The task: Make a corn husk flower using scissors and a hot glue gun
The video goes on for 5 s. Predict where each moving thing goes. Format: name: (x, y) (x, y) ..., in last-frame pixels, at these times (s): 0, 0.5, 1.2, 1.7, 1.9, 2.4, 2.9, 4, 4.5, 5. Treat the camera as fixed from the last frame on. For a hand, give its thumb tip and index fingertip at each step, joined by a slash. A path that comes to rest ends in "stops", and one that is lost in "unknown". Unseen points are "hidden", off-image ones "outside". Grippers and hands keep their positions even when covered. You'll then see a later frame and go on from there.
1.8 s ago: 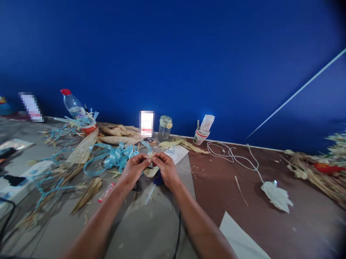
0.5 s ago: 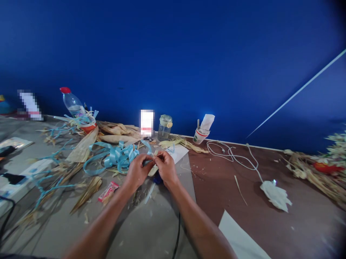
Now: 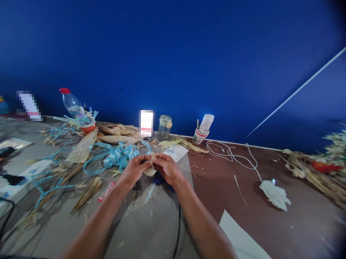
small corn husk flower with blue ribbon stem: (152, 158) (153, 156) (150, 156) (150, 156) (151, 156) (151, 157) (155, 157) (158, 164) (151, 157) (148, 157)
left hand: (155, 161)/(153, 164) (154, 161)/(154, 162) (148, 158)/(149, 159) (148, 157)/(149, 160) (148, 158)/(149, 161) (150, 158)/(151, 161) (153, 161)/(154, 163) (155, 165)/(158, 168) (152, 161)/(150, 164) (150, 159)/(147, 159)
right hand: (153, 159)/(153, 160) (152, 158)/(155, 158) (150, 160)/(154, 163) (157, 159)/(156, 160) (158, 153)/(158, 158) (156, 158)/(157, 158) (157, 156)/(159, 159) (157, 159)/(161, 162) (156, 159)/(156, 158) (147, 164)/(148, 166)

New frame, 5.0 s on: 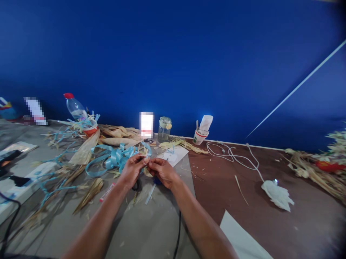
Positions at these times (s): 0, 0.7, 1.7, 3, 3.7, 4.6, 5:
small corn husk flower with blue ribbon stem: (148, 158) (149, 157) (153, 158) (156, 159) stops
left hand: (149, 159)/(147, 160) (151, 157)/(148, 158) (156, 164)/(156, 165) (158, 165)/(155, 167) (160, 166)/(157, 166) (158, 167)/(154, 168) (159, 167)/(157, 167)
right hand: (147, 165)/(148, 166) (151, 160)/(150, 163) (153, 161)/(154, 160) (154, 156)/(160, 161) (153, 160)/(157, 161) (154, 160)/(159, 163) (151, 161)/(159, 163)

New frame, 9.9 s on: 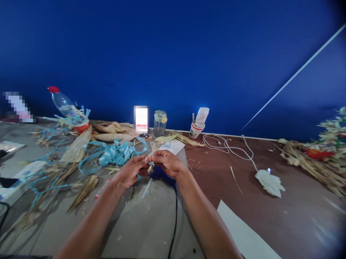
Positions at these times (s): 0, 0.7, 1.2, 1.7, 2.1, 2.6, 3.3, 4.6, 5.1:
small corn husk flower with blue ribbon stem: (151, 156) (152, 157) (142, 151) (141, 149) (141, 149) (141, 149) (143, 151) (148, 154) (150, 156)
blue hot glue gun: (158, 173) (158, 173) (158, 173) (158, 173) (156, 170) (166, 157) (158, 165) (163, 151) (162, 152)
left hand: (152, 159)/(148, 164) (155, 163)/(149, 165) (145, 154)/(142, 155) (143, 153)/(141, 155) (144, 154)/(143, 155) (145, 153)/(142, 155) (145, 152)/(144, 155) (152, 157)/(151, 159) (153, 157)/(152, 160)
right hand: (149, 158)/(152, 161) (148, 158)/(153, 159) (149, 157)/(149, 156) (164, 182)/(166, 172) (165, 180)/(164, 169) (164, 169)/(163, 162) (156, 174)/(155, 171) (154, 159)/(152, 153) (153, 160)/(152, 154)

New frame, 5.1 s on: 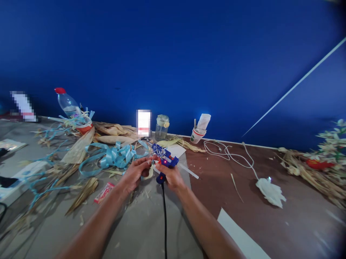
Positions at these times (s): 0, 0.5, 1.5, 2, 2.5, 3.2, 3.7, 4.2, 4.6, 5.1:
small corn husk flower with blue ribbon stem: (152, 160) (151, 160) (145, 156) (140, 153) (138, 152) stops
blue hot glue gun: (165, 157) (164, 157) (166, 158) (163, 163) (161, 165) (157, 167) stops
left hand: (155, 161)/(154, 164) (154, 160)/(155, 163) (149, 156)/(145, 160) (143, 152)/(142, 155) (141, 152)/(141, 155) stops
right hand: (155, 164)/(155, 158) (154, 164)/(154, 158) (157, 164)/(154, 160) (155, 170)/(156, 170) unknown

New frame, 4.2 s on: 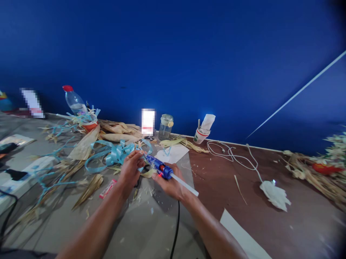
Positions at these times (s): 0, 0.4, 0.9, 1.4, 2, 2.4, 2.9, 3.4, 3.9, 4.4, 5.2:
small corn husk flower with blue ribbon stem: (142, 150) (142, 150) (141, 150) (142, 151) (151, 154) (154, 156) (155, 156) (158, 158) stops
blue hot glue gun: (160, 167) (159, 168) (160, 167) (162, 175) (169, 188) stops
left hand: (146, 151)/(144, 155) (146, 151)/(144, 155) (145, 151)/(143, 155) (146, 151)/(144, 155) (154, 156)/(152, 160) (158, 159)/(153, 165) (160, 160)/(156, 165) (162, 164)/(157, 165) (162, 166)/(157, 168) stops
right hand: (154, 174)/(157, 177) (154, 174)/(157, 178) (156, 174)/(159, 177) (162, 185)/(168, 177) (165, 162)/(162, 164) (153, 160)/(153, 158) (154, 160)/(158, 160) (157, 157)/(161, 158) (158, 159)/(163, 161) (156, 158)/(158, 160) (155, 157)/(160, 161)

